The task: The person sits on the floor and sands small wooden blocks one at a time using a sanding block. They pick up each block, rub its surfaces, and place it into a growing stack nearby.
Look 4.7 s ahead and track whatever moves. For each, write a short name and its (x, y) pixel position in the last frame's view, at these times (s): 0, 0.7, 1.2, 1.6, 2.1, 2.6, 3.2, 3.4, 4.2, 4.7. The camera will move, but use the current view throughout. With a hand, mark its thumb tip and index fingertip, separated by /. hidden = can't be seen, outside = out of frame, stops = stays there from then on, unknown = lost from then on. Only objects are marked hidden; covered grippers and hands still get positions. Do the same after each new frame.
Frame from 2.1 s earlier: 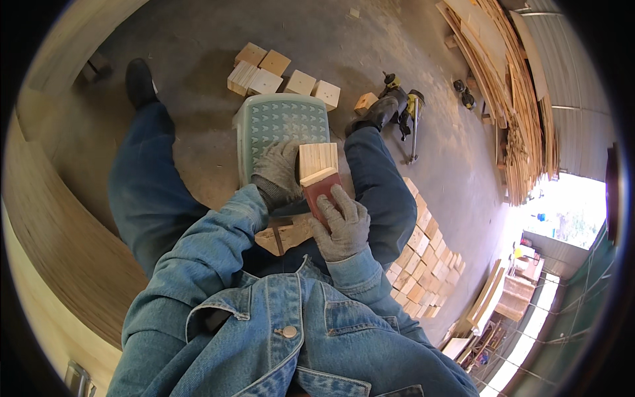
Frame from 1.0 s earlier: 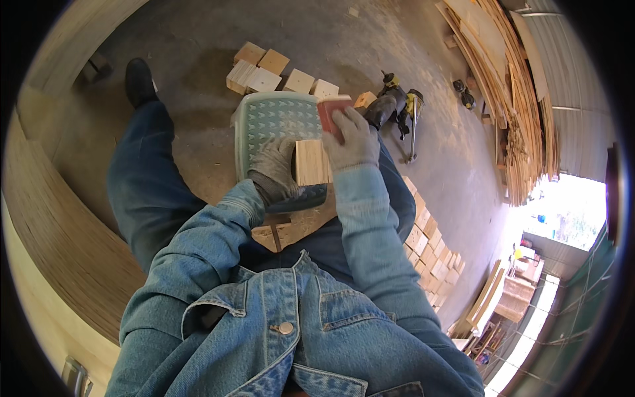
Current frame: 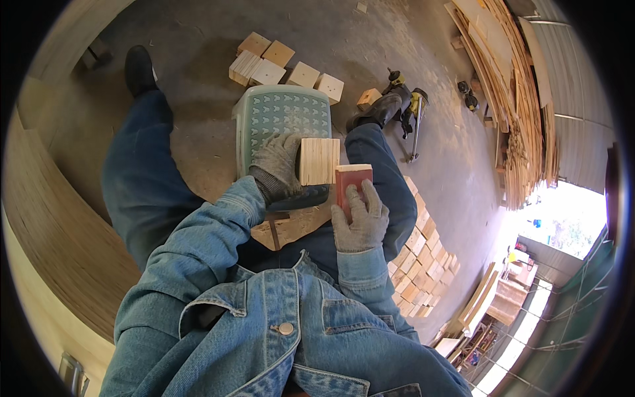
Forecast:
layered wooden block: (319, 161) (317, 159) (318, 158) (318, 156) (308, 144) (305, 154) (301, 156) (303, 153) (311, 152) (294, 158)
red sanding block: (354, 190) (347, 183) (350, 111) (347, 162) (337, 155) (346, 168) (321, 105) (318, 165) (315, 192) (312, 134)
left hand: (310, 187)/(302, 136) (311, 182)/(301, 136) (311, 183)/(303, 135) (308, 184)/(296, 128) (291, 183)/(300, 137) (291, 181)/(285, 124) (304, 175)/(299, 132) stops
right hand: (338, 207)/(349, 186) (331, 206)/(342, 182) (339, 130)/(354, 109) (342, 169)/(356, 151) (328, 165)/(344, 146) (335, 180)/(355, 160) (312, 128)/(324, 104) (310, 187)/(319, 160) (307, 217)/(313, 191) (305, 163)/(312, 135)

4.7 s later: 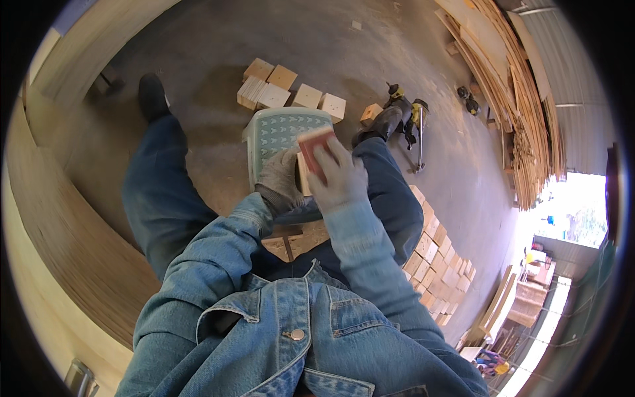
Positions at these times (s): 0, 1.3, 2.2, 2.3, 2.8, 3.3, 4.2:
layered wooden block: (304, 175) (317, 171) (309, 159) (311, 169) (306, 168) (301, 176) (314, 172)
red sanding block: (319, 151) (334, 130) (337, 167) (341, 175) (322, 193) (320, 170) (331, 205)
left hand: (316, 189)/(306, 152) (315, 191)/(305, 152) (300, 196)/(302, 148) (301, 199)/(297, 149) (306, 196)/(299, 149) stops
right hand: (314, 178)/(319, 151) (332, 151)/(340, 127) (332, 178)/(346, 156) (336, 184)/(349, 164) (318, 219)/(325, 191) (316, 194)/(322, 167) (325, 226)/(331, 201)

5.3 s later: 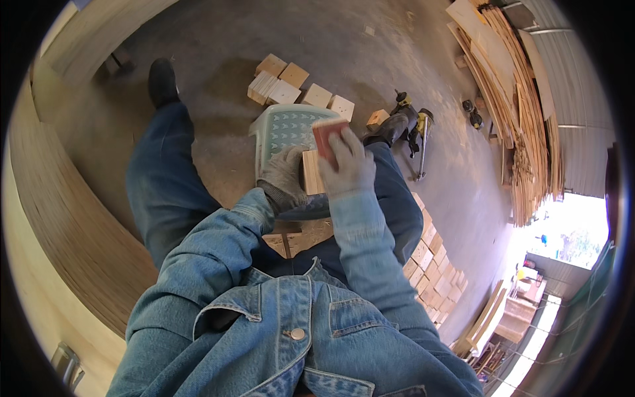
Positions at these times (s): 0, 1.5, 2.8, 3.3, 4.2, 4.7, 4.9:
red sanding block: (331, 141) (323, 193) (333, 178) (347, 147) (353, 174) (346, 177) (345, 173)
right hand: (324, 164)/(332, 140) (317, 216)/(324, 191) (324, 201)/(332, 176) (340, 170)/(350, 147) (347, 184)/(360, 166) (340, 189)/(352, 168) (340, 185)/(353, 165)

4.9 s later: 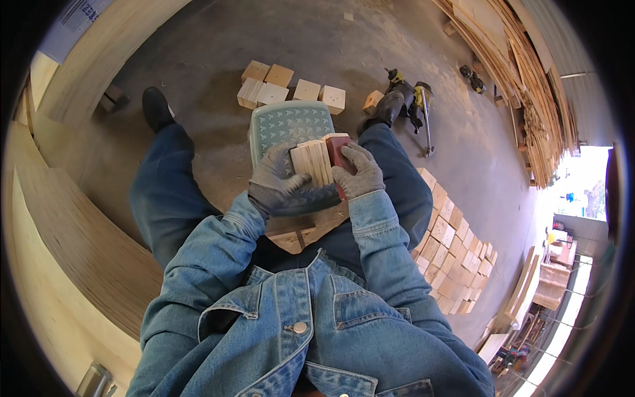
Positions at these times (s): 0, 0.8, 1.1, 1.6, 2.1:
red sanding block: (339, 160) (337, 176) (353, 174) (339, 175) (351, 170)
left hand: (308, 181)/(294, 146) (305, 176)/(284, 134) (299, 176)/(281, 132) (301, 180)/(286, 132) (300, 191)/(293, 137)
right hand: (336, 173)/(345, 150) (333, 191)/(343, 167) (346, 194)/(358, 169) (346, 206)/(346, 178) (349, 197)/(358, 167)

